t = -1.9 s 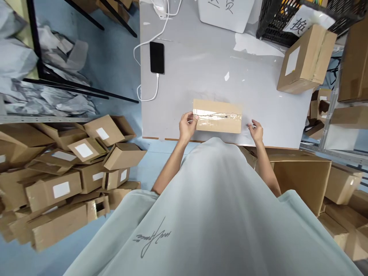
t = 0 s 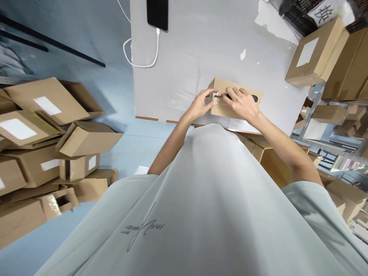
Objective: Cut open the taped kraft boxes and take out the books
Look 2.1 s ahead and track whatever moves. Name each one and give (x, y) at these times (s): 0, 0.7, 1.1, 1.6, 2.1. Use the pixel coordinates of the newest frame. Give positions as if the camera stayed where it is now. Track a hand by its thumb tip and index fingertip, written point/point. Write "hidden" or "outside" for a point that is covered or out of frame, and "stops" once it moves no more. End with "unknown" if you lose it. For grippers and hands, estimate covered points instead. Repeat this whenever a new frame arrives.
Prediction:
small taped kraft box: (235, 100) (236, 100) (227, 100) (224, 98) (254, 105)
red and black utility knife: (236, 97) (272, 109) (268, 113) (255, 110) (281, 108)
left hand: (216, 104)/(218, 92) (219, 102)/(215, 93) (212, 99)/(204, 90) (202, 94)/(193, 88) (232, 109)/(227, 97)
right hand: (225, 99)/(220, 97) (266, 109)/(256, 109) (264, 113)/(261, 109) (254, 102)/(246, 100) (277, 106)/(279, 99)

